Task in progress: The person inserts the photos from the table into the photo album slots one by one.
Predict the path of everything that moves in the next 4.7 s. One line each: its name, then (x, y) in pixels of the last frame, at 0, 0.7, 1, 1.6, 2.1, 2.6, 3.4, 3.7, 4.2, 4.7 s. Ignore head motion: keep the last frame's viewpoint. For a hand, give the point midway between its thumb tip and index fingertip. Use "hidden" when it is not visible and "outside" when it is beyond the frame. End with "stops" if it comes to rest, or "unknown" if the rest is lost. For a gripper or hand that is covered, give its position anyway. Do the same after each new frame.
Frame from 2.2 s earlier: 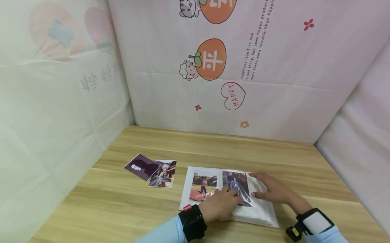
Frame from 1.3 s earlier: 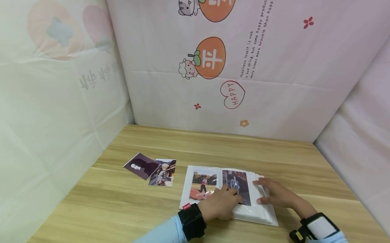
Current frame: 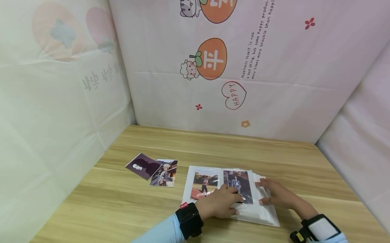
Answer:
left hand: (245, 208) (241, 190) (238, 187) (216, 186) (201, 193) (198, 199) (195, 203) (195, 200) (172, 171) (144, 167)

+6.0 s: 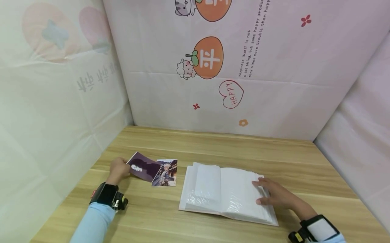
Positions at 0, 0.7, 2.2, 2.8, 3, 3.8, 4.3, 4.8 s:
purple portrait photo: (144, 167) (150, 160) (202, 187) (207, 192) (209, 193) (212, 197) (218, 193) (229, 189)
left hand: (131, 167) (139, 157) (193, 170) (199, 172) (201, 174) (204, 177) (203, 176) (202, 193)
right hand: (259, 191) (259, 190) (257, 186) (237, 176) (230, 178) (224, 184) (231, 181) (242, 179)

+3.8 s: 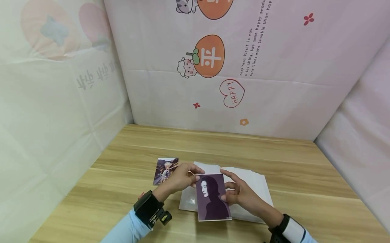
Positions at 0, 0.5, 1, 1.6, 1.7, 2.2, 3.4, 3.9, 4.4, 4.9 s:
purple portrait photo: (213, 197) (219, 193) (230, 189) (233, 191) (233, 192) (232, 191) (231, 166) (225, 154) (222, 147) (217, 149)
left hand: (205, 176) (204, 175) (202, 193) (201, 204) stops
right hand: (225, 184) (232, 181) (243, 179) (246, 180) (246, 180) (246, 181) (248, 159) (243, 153) (240, 148) (234, 150)

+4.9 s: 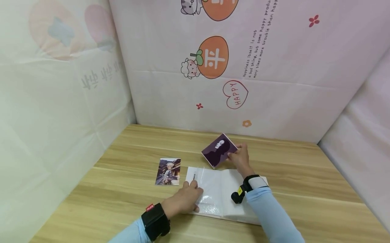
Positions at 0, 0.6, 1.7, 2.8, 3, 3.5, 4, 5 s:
purple portrait photo: (219, 151) (219, 154) (212, 159) (208, 168) (207, 171) (206, 173) (204, 181) (203, 188)
right hand: (236, 151) (234, 152) (226, 152) (219, 158) (219, 161) (219, 161) (216, 167) (213, 174)

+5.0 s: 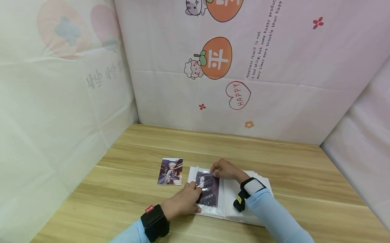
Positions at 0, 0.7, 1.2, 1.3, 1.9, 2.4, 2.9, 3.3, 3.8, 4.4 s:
left hand: (205, 202) (205, 202) (205, 202) (205, 202) (205, 202) (205, 202) (189, 179) (174, 173) (170, 180) (166, 177)
right hand: (217, 174) (220, 166) (241, 174) (246, 177) (255, 192) stops

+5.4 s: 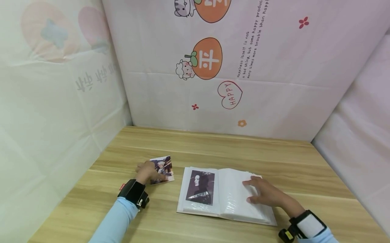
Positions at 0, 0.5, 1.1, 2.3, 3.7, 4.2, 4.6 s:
colorful photo of person in headdress: (161, 169) (162, 175) (161, 173) (174, 163) (217, 182) (220, 183) (225, 185)
left hand: (162, 174) (159, 177) (152, 174) (168, 166) (209, 181) (212, 182) (216, 184)
right hand: (249, 192) (249, 192) (249, 192) (250, 190) (249, 185) (238, 170) (236, 171)

